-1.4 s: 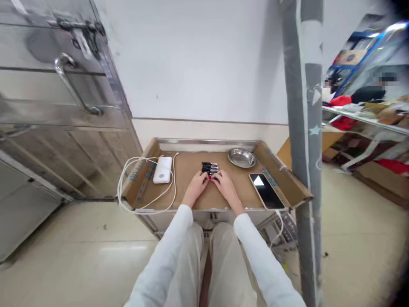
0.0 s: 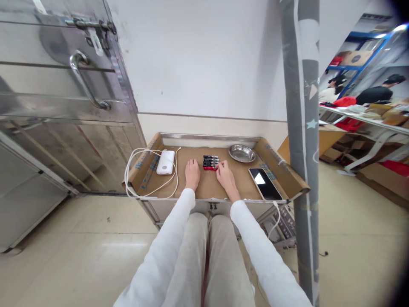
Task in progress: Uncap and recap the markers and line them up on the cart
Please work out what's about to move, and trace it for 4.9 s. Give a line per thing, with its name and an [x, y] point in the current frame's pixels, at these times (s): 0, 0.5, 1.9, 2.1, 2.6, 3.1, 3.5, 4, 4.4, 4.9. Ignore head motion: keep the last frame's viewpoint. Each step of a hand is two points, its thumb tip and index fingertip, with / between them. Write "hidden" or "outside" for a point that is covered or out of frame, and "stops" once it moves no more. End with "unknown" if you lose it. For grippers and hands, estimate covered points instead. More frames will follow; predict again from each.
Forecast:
red marker: [211, 169] [211, 169] [210, 166] [210, 167] [212, 168] [205, 164] [194, 162] stops
left hand: [195, 165]/[197, 165] [203, 170]/[206, 170] [208, 166]/[211, 162] [208, 166]/[209, 161] [213, 172]/[212, 171] [208, 164]/[206, 164] [196, 163]/[197, 163] [206, 167]/[208, 168] [208, 169]/[209, 169] [209, 169]/[214, 163]
right hand: [220, 169]/[216, 168] [218, 171]/[214, 171] [214, 168]/[210, 167] [213, 168]/[209, 167] [220, 164]/[218, 164] [214, 169]/[212, 156] [220, 169]/[215, 167] [217, 169]/[216, 168] [216, 168]/[213, 169] [218, 166]/[215, 166]

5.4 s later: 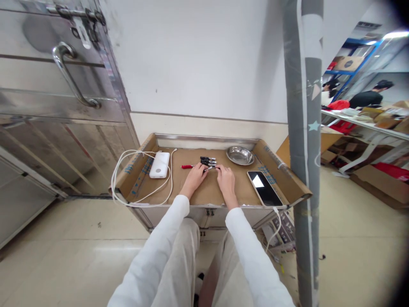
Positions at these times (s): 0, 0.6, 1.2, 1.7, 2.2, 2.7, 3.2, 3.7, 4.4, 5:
black marker: [210, 168] [191, 167] stops
black marker: [208, 163] [208, 163] [208, 163] [208, 164] [208, 167] [208, 169] [208, 170] [209, 166] [208, 170] [191, 172]
left hand: [207, 171]/[209, 170] [195, 167]/[194, 167] [193, 169]/[196, 168] [196, 169]/[197, 165] [204, 169]/[204, 168] [205, 170]/[204, 170] [206, 171]/[205, 171] [205, 169]/[209, 162] [206, 172]/[206, 170] [196, 168]/[196, 168]
right hand: [219, 169]/[216, 168] [217, 171]/[214, 160] [213, 173]/[207, 165] [214, 172]/[209, 164] [215, 171]/[213, 168] [215, 170]/[214, 170] [213, 171]/[213, 171] [215, 169]/[214, 169] [219, 169]/[217, 168] [215, 171]/[211, 163]

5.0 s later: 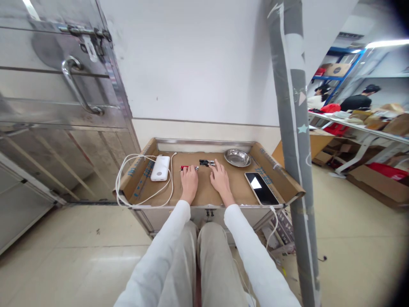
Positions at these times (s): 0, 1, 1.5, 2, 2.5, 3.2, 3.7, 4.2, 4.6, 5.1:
black marker: [207, 164] [207, 163] [207, 172] [206, 172] [208, 164] [212, 169] [205, 166] [191, 173] stops
left hand: [196, 170]/[196, 170] [204, 173]/[203, 173] [202, 173]/[206, 172] [203, 172]/[203, 172] [203, 171]/[205, 168] [215, 173]/[214, 172] [206, 169]/[206, 167] [193, 172]/[192, 170] [195, 175]/[193, 172] [196, 177]/[193, 173]
right hand: [214, 173]/[210, 166] [212, 169]/[211, 167] [212, 173]/[211, 172] [210, 173]/[209, 173] [213, 170]/[211, 169] [221, 166]/[219, 165] [214, 169]/[211, 165] [210, 173]/[214, 158] [211, 174]/[216, 159] [213, 173]/[215, 163]

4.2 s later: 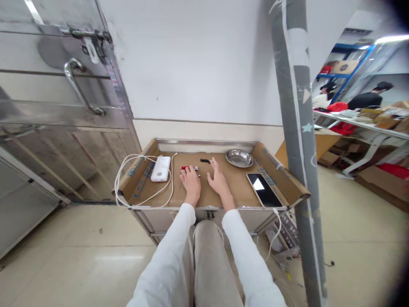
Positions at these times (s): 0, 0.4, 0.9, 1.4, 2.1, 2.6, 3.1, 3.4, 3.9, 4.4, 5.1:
black marker: [208, 160] [208, 160] [208, 160] [208, 160] [208, 160] [208, 160] [208, 160] [207, 160] [207, 170] [198, 172] [189, 178]
left hand: [193, 172]/[193, 170] [195, 175]/[194, 172] [196, 177]/[193, 173] [194, 177]/[192, 174] [205, 170]/[207, 170] [208, 169]/[210, 171] [209, 169]/[214, 165] [213, 165]/[213, 159] [211, 172]/[210, 170] [202, 171]/[203, 168] [202, 178]/[203, 174]
right hand: [211, 174]/[214, 158] [212, 174]/[217, 159] [214, 174]/[216, 163] [210, 169]/[207, 162] [214, 168]/[213, 167] [217, 170]/[214, 170] [218, 169]/[216, 169] [222, 168]/[219, 167] [222, 168]/[219, 167] [212, 177]/[209, 161] [214, 178]/[213, 171]

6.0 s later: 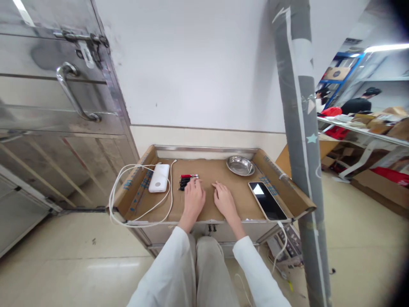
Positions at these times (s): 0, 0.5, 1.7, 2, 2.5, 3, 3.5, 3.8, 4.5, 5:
black marker: [188, 185] [188, 185] [188, 185] [188, 185] [188, 185] [189, 184] [210, 178] [213, 174] stops
black marker: [189, 188] [200, 186] [207, 175] [209, 174] stops
left hand: [200, 189]/[201, 182] [196, 190]/[196, 188] [202, 176]/[205, 175] [209, 183]/[210, 181] [205, 176]/[206, 176] [187, 187]/[187, 183] [211, 180]/[213, 177] [211, 169]/[210, 165] [202, 172]/[201, 170] [206, 176]/[209, 175]
right hand: [217, 191]/[212, 185] [207, 176]/[203, 180] [210, 183]/[206, 178] [215, 183]/[214, 182] [216, 178]/[215, 178] [219, 178]/[214, 177] [216, 175]/[213, 179] [218, 175]/[215, 175] [220, 175]/[219, 174] [218, 177]/[214, 177]

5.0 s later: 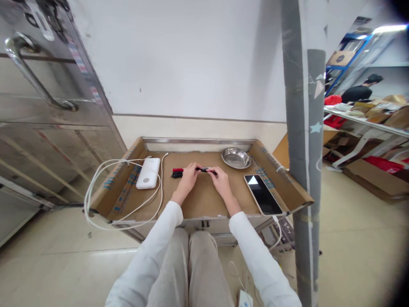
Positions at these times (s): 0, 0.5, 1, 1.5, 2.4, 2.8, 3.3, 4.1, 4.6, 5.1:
black marker: [180, 176] [180, 176] [180, 176] [182, 175] [199, 177] [200, 175] [199, 176] [202, 176] stops
left hand: [199, 171]/[202, 170] [196, 180]/[201, 179] [197, 174]/[201, 174] [181, 180]/[180, 175] [200, 180]/[199, 173] [196, 177]/[195, 171] [191, 174]/[190, 170] [198, 180]/[200, 179] [197, 178]/[197, 178] [185, 180]/[183, 172]
right hand: [211, 172]/[207, 172] [206, 178]/[201, 177] [209, 175]/[206, 176] [211, 176]/[206, 175] [207, 182]/[201, 174] [206, 181]/[200, 177] [208, 178]/[204, 177] [205, 181]/[203, 179] [212, 178]/[208, 178] [209, 182]/[203, 179]

